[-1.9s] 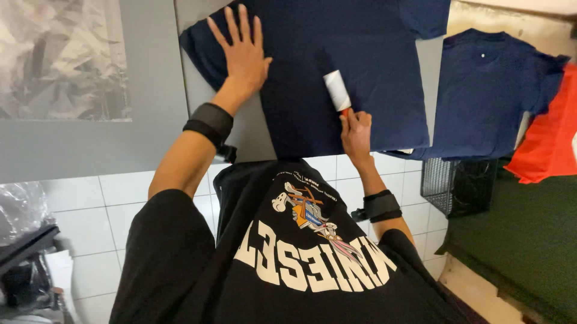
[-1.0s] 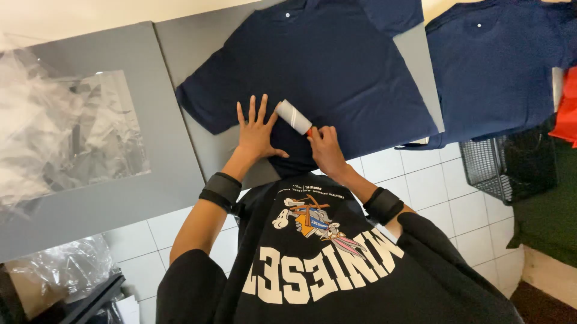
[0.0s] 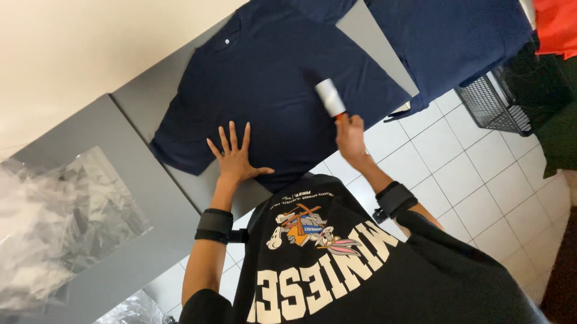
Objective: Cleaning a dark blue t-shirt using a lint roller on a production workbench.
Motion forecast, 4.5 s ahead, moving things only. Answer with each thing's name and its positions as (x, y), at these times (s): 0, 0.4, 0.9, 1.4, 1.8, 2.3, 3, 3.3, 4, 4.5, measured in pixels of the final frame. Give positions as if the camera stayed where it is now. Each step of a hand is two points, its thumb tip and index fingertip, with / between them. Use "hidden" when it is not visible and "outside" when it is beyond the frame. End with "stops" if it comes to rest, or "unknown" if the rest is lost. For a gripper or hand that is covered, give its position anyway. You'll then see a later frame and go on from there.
dark blue t-shirt: (279, 95) (279, 95) (279, 95) (279, 95) (281, 93) (266, 111) (256, 136) stops
lint roller with red handle: (333, 103) (361, 91) (388, 90) (362, 104) (346, 107) (284, 66) (313, 75) (320, 49) (337, 29) (294, 92)
left hand: (274, 173)/(247, 125) (274, 173)/(247, 124) (271, 172)/(243, 125) (277, 98)/(266, 63) (267, 96)/(252, 62) (267, 157)/(225, 137) (214, 144)/(183, 126) (212, 149)/(180, 133) (219, 151)/(185, 132) (220, 148)/(185, 128)
right hand: (341, 123)/(343, 123) (361, 116)/(364, 115) (384, 107)/(386, 111) (363, 124)/(367, 121) (350, 124)/(356, 119) (302, 76)/(302, 64) (326, 94)/(330, 74) (327, 71)/(333, 71) (342, 50)/(346, 45) (309, 105)/(309, 95)

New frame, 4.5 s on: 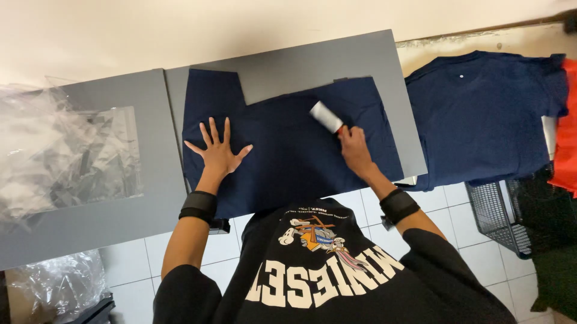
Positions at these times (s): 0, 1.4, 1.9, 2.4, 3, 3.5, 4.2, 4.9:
lint roller with red handle: (330, 121) (339, 108) (312, 124) (364, 83) (346, 123) (303, 169) (319, 172) (323, 176)
left hand: (251, 146)/(225, 119) (260, 171)/(242, 125) (259, 172)/(242, 125) (258, 173)/(240, 124) stops
right hand: (339, 135)/(342, 127) (351, 121)/(352, 115) (327, 138)/(330, 133) (367, 101)/(371, 96) (355, 140)/(357, 136) (322, 175)/(322, 168) (336, 180)/(337, 171) (341, 184)/(342, 175)

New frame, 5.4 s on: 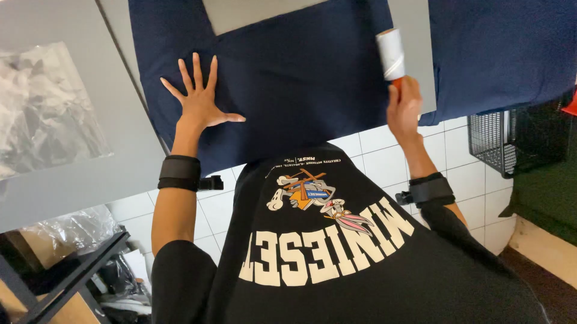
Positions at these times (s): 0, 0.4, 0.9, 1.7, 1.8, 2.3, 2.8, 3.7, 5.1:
dark blue t-shirt: (270, 81) (276, 85) (285, 94) (301, 120) stops
lint roller with red handle: (392, 60) (356, 48) (343, 22) (425, 45) (407, 58) (382, 81) (313, 144) (343, 137) (341, 145)
left hand: (245, 125)/(212, 60) (242, 118)/(207, 52) (240, 102)/(195, 34) (249, 166)/(215, 117) (249, 168)/(216, 117) (250, 170)/(214, 115) (250, 170)/(216, 114) (249, 170)/(214, 115) (238, 160)/(216, 129)
right hand: (394, 86)/(397, 83) (361, 70)/(365, 58) (349, 51)/(355, 43) (414, 74)/(423, 68) (401, 86)/(407, 82) (381, 107)/(388, 102) (327, 159)/(330, 151) (355, 156)/(356, 149) (355, 162)/(357, 153)

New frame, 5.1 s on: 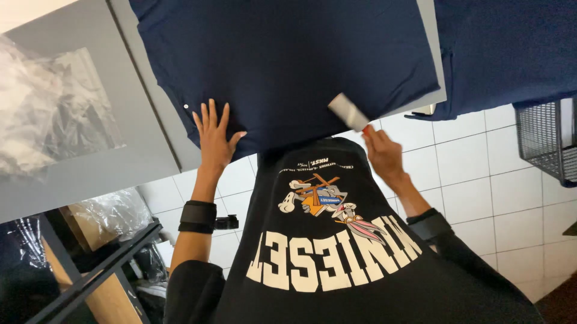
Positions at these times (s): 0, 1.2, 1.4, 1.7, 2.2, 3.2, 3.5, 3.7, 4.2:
dark blue t-shirt: (288, 63) (288, 63) (288, 63) (288, 63) (288, 63) (319, 69) (308, 82) (315, 87) (328, 88)
lint roller with red handle: (352, 116) (372, 68) (315, 101) (427, 53) (353, 108) (524, 46) (517, 19) (514, 19) (516, 31)
left hand: (247, 133)/(225, 102) (257, 125)/(233, 97) (258, 124)/(234, 96) (259, 123)/(237, 94) (263, 124)/(242, 92) (246, 152)/(212, 162) (249, 153)/(218, 164) (244, 148)/(211, 163) (260, 122)/(229, 116)
right hand: (368, 134)/(370, 124) (371, 94)/(376, 93) (329, 122)/(333, 114) (422, 77)/(428, 79) (374, 124)/(377, 116) (517, 65)/(522, 67) (508, 42)/(519, 43) (503, 48)/(519, 43) (476, 57)/(504, 43)

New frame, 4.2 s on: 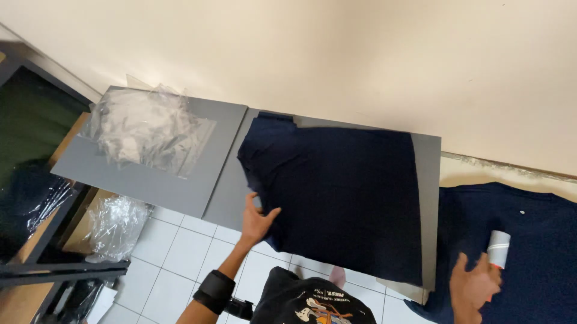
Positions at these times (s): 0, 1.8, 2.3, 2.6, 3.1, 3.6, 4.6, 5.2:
dark blue t-shirt: (338, 198) (289, 242) (307, 178) (320, 170) (304, 176) (279, 188) (305, 184) (304, 172)
lint roller with red handle: (497, 256) (483, 220) stops
left hand: (278, 211)/(259, 195) (202, 215)/(202, 211) (259, 158)/(255, 129) (264, 199)/(266, 169) (274, 189)/(273, 163) (266, 183)/(252, 153) (289, 163)/(273, 133) (301, 148)/(282, 119)

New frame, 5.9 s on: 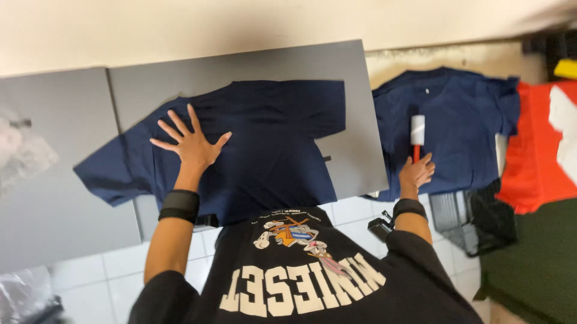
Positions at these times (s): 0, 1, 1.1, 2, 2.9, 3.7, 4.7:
lint roller with red handle: (417, 138) (299, 122) (318, 110) (346, 106) (357, 85) (357, 87) (282, 136)
right hand: (408, 158)/(429, 154) (312, 145)/(315, 137) (327, 138)/(330, 129) (348, 131)/(353, 126) (354, 110)/(360, 99) (352, 116)/(359, 108) (300, 154)/(298, 139)

